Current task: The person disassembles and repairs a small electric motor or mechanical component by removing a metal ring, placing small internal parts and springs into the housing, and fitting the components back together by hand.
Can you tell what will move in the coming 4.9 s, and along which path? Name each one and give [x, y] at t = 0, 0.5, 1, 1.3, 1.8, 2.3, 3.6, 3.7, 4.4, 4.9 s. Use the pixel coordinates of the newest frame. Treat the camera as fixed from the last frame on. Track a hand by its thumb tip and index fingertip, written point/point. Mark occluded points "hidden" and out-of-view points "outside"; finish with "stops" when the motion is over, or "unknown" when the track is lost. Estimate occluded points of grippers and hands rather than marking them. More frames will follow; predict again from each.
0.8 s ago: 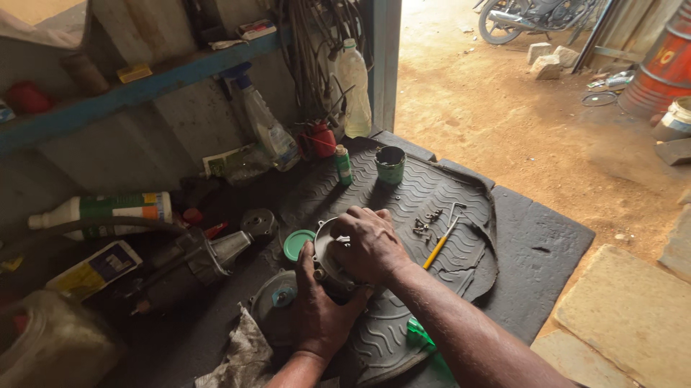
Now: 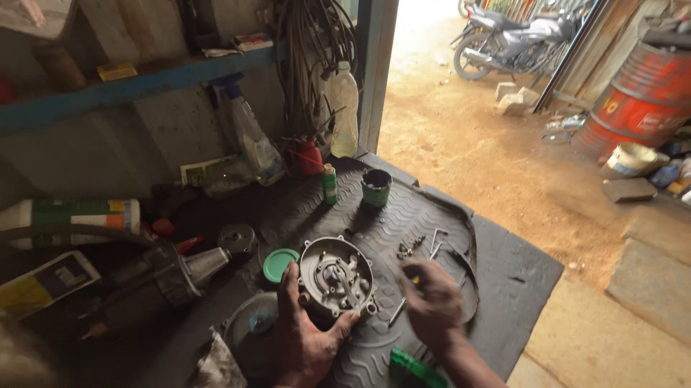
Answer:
round metal housing: [336, 278] [345, 276] [349, 271] [345, 275] [334, 281] [334, 281] [334, 281] [334, 281] [334, 281] [328, 265]
L-shaped hex key: [435, 238] [435, 238] [434, 231] [436, 225] [449, 238] [444, 288] [347, 299] [342, 292] [390, 242] [358, 230]
dirty white rag: [219, 365] [219, 365] [219, 365] [219, 365] [219, 365] [226, 386] [335, 348] [333, 340] hidden hidden
left hand: [354, 314]/[288, 261] [354, 313]/[289, 263] [354, 314]/[289, 266] [355, 315]/[289, 268] [331, 369]/[283, 314] [288, 373]/[286, 363] [332, 297]/[339, 293] [328, 284]/[337, 287] [339, 332]/[297, 255] [353, 300]/[288, 224]
right hand: [401, 272]/[404, 265] [426, 285]/[426, 280] [446, 226]/[438, 220] [454, 214]/[453, 210] [466, 237]/[461, 229] [445, 292]/[439, 277] [345, 328]/[347, 287] [352, 316]/[353, 279] [389, 238]/[392, 223] [360, 229]/[362, 218]

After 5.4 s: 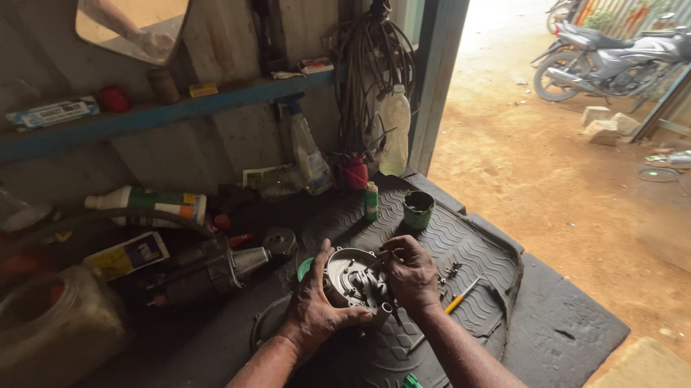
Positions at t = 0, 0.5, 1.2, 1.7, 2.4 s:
round metal housing: [357, 282] [361, 286] [351, 293] [345, 290] [342, 288]
right hand: [386, 252]/[384, 248] [383, 253]/[375, 245] [388, 270]/[376, 246] [379, 253]/[389, 251] [377, 246]/[385, 251]

